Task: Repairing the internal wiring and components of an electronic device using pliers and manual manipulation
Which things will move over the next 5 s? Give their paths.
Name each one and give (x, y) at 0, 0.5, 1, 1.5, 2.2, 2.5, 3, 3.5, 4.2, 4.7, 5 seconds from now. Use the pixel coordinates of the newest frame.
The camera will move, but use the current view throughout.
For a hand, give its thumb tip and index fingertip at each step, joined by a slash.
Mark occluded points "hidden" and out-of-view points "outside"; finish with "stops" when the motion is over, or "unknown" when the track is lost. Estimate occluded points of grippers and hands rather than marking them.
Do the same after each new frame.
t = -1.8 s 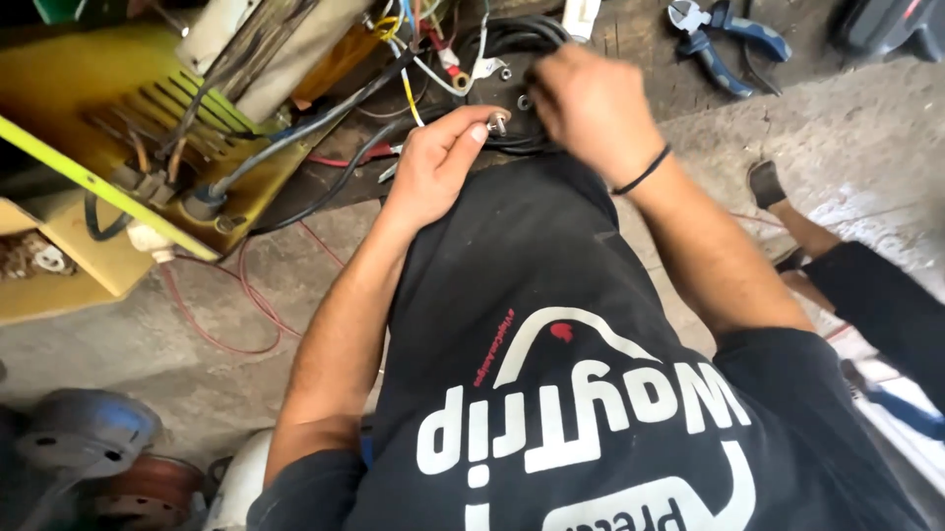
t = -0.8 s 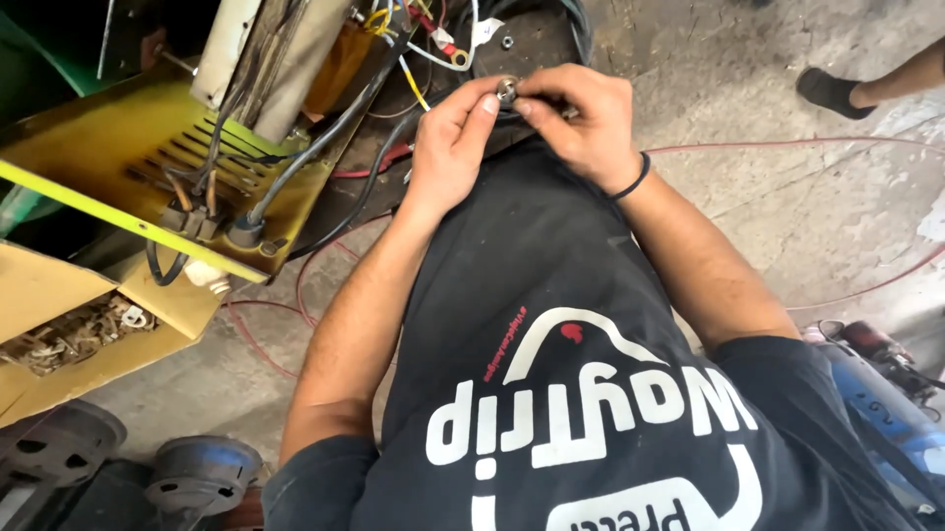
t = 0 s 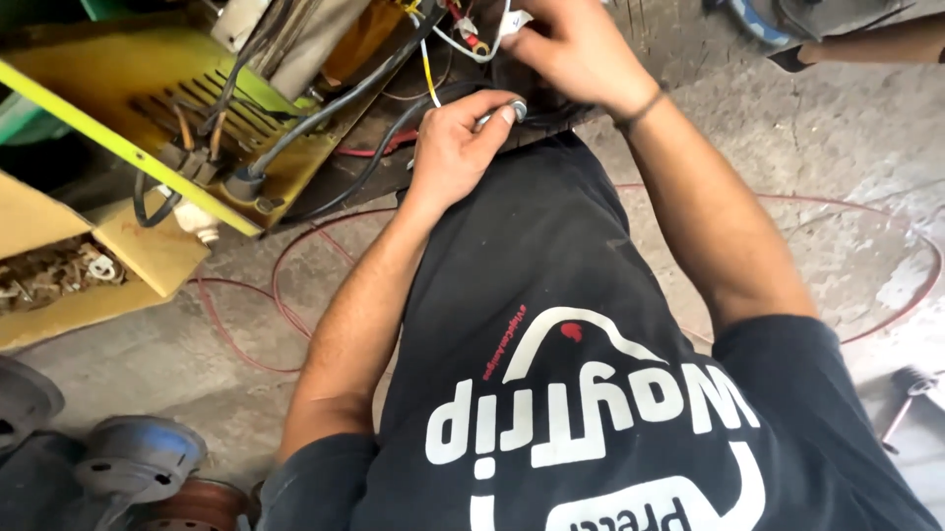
white wire with bolt terminal: (502, 114) (503, 86) (503, 56) (509, 67) (501, 65) stops
red wire with ring terminal: (468, 31) (493, 18) (498, 3) (497, 2) (491, 13) stops
left hand: (508, 113)/(518, 105) (508, 84)/(514, 78) (522, 48)/(522, 41) (527, 60)/(526, 55) (520, 57)/(517, 47) stops
right hand: (510, 38)/(509, 35) (511, 51)/(494, 31) (526, 40)/(531, 20) (522, 30)/(533, 15) (539, 45)/(545, 40) (547, 39)/(553, 24) (544, 62)/(521, 45) (516, 45)/(565, 52) (515, 77)/(526, 34) (512, 78)/(516, 33) (537, 55)/(543, 46)

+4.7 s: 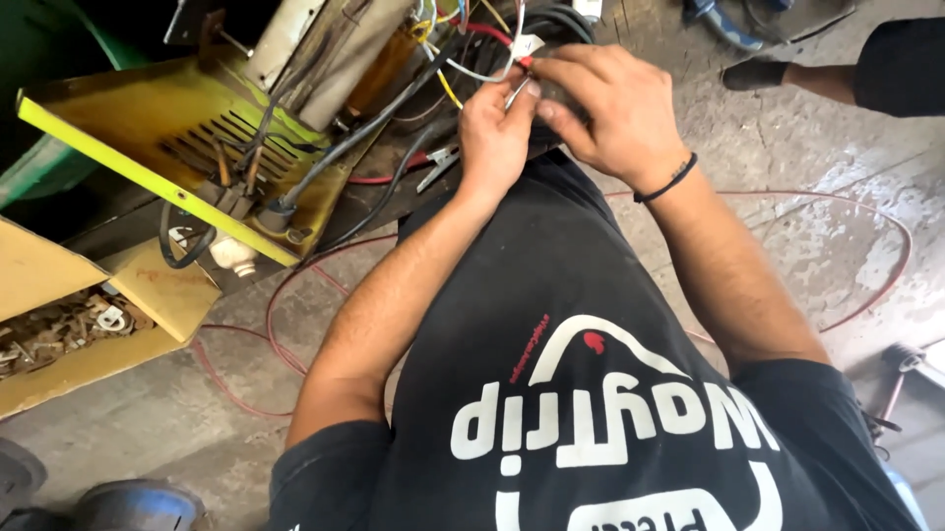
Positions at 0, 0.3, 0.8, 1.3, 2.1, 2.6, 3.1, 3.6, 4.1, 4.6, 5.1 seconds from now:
red wire with ring terminal: (509, 44) (507, 45) (511, 41) (500, 26) (493, 31) (489, 18) (497, 10) stops
left hand: (534, 84)/(530, 74) (531, 84)/(529, 77) (529, 84)/(517, 118) (523, 77)/(534, 108) (508, 83)/(519, 68) (505, 73)/(510, 65) (516, 92)/(520, 94) (521, 88)/(527, 90) (518, 90)/(528, 80) (509, 90)/(518, 78) (515, 89)/(516, 94)
right hand: (537, 105)/(536, 63) (561, 82)/(560, 73) (547, 73)/(558, 51) (536, 39)/(562, 73) (535, 46)/(541, 75) (541, 50)/(524, 87) (528, 69)/(541, 89) (521, 77)/(530, 68) (544, 61)/(539, 93) (523, 76)/(533, 82) (531, 72)/(543, 75)

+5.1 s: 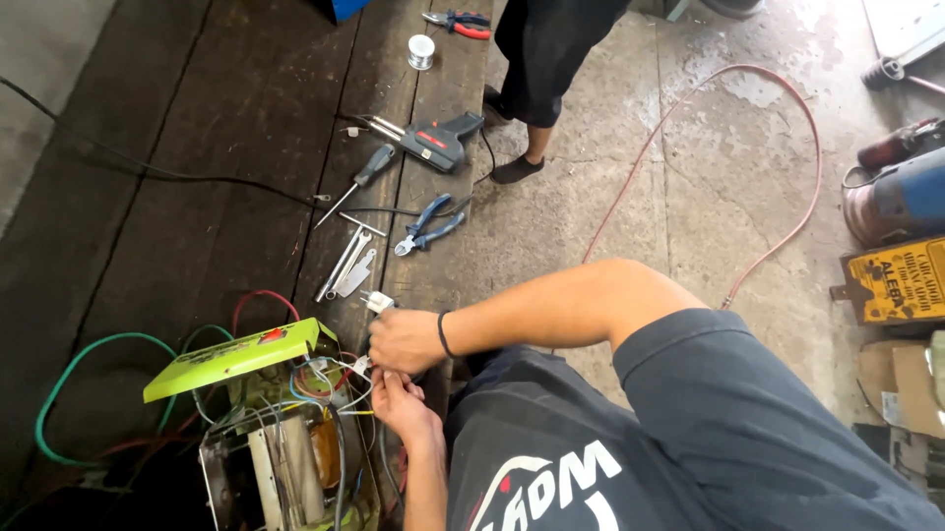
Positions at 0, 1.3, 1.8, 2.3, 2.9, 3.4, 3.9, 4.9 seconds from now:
T-handle socket wrench: (345, 255) (345, 255) (345, 255) (347, 255) (429, 288) (408, 330) (392, 347) hidden
white wire with bolt terminal: hidden (390, 366) (378, 373) (386, 370) (388, 373) (379, 376) (379, 384) (387, 382)
red wire with ring terminal: (345, 366) (356, 366) (348, 370) (352, 373) (347, 371) (347, 377) (344, 382) (350, 386)
left hand: (392, 372)/(393, 374) (394, 370)/(392, 359) (387, 370)/(378, 360) (400, 367)/(379, 360) (396, 371)/(409, 364) (388, 376)/(408, 372) (386, 380)/(406, 377) (413, 408)/(386, 397)
right hand: (380, 365)/(389, 356) (384, 361)/(399, 349) (401, 268)/(411, 260) (352, 243)/(351, 232) (448, 293)/(426, 282) (430, 329)/(401, 324) (406, 322)/(385, 338) unknown

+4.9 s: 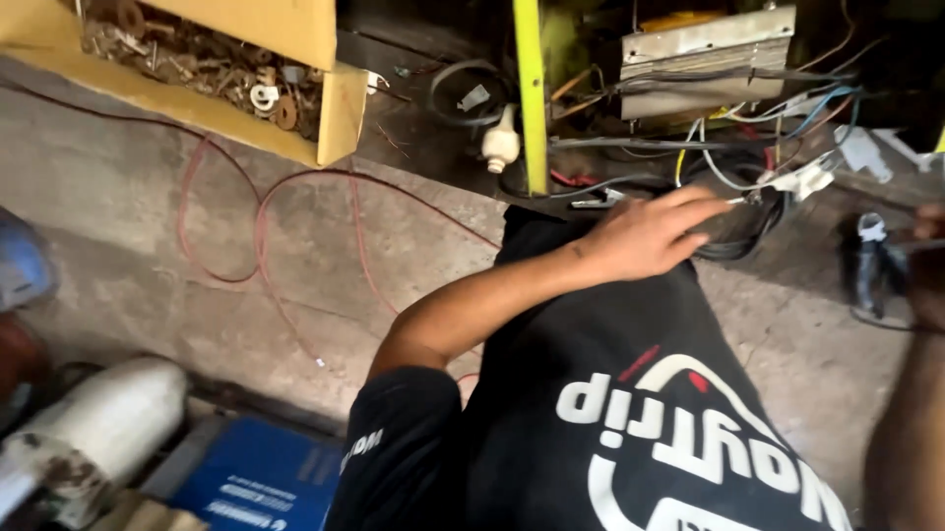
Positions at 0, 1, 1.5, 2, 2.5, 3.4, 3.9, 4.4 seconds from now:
left hand: (699, 239)/(728, 207) (313, 186)/(319, 160) outside (142, 43)/(171, 47) (185, 33)/(195, 43) (178, 42)/(183, 40) (290, 172)/(306, 181) (647, 241)/(668, 218)

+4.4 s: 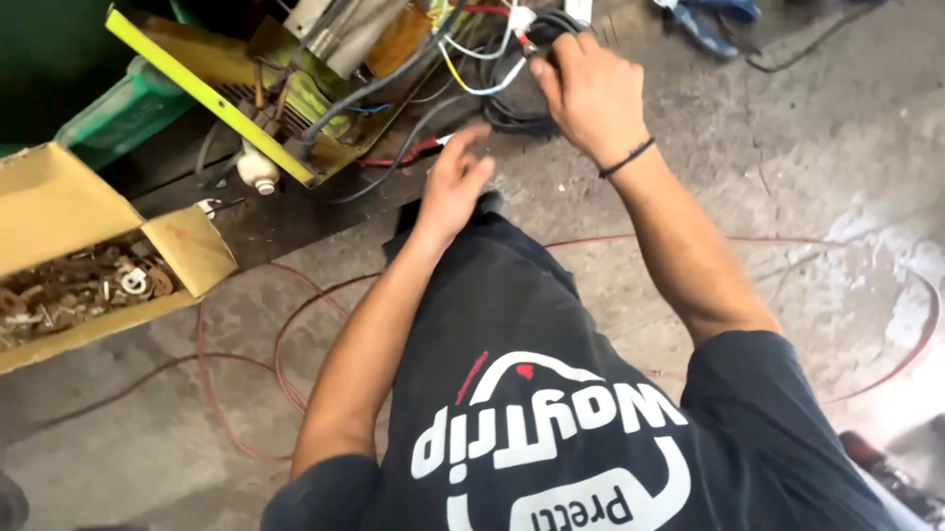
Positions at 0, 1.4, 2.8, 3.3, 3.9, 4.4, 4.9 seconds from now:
white wire with bolt terminal: (509, 77) (522, 59) (524, 68) (529, 64) (523, 68) stops
left hand: (489, 165)/(489, 135) (533, 62)/(546, 57) (526, 66)/(539, 51) (528, 64)/(546, 49) (529, 69)/(535, 59) stops
right hand: (533, 70)/(558, 72) (535, 43)/(560, 31) (545, 50)/(565, 47) (552, 44)/(565, 47) (538, 50)/(560, 35) (553, 58)/(534, 36) (556, 55)/(532, 39)

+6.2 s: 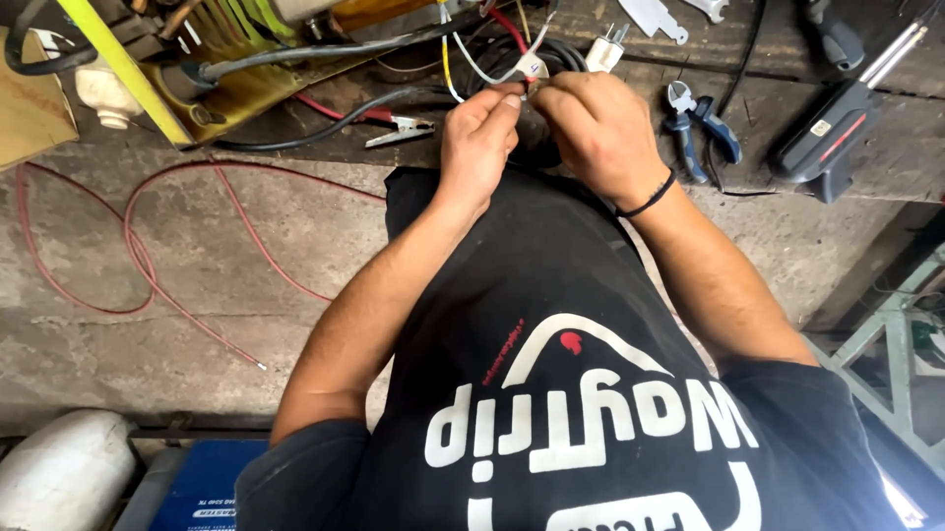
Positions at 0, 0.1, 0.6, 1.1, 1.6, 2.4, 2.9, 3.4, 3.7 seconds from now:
right hand: (547, 100)/(540, 90) (556, 110)/(531, 94) (550, 102)/(535, 94) (526, 107)/(553, 84) (552, 114)/(558, 99) (512, 128)/(527, 123) (550, 93)/(558, 81) (546, 98)/(547, 79) (547, 100)/(550, 74)

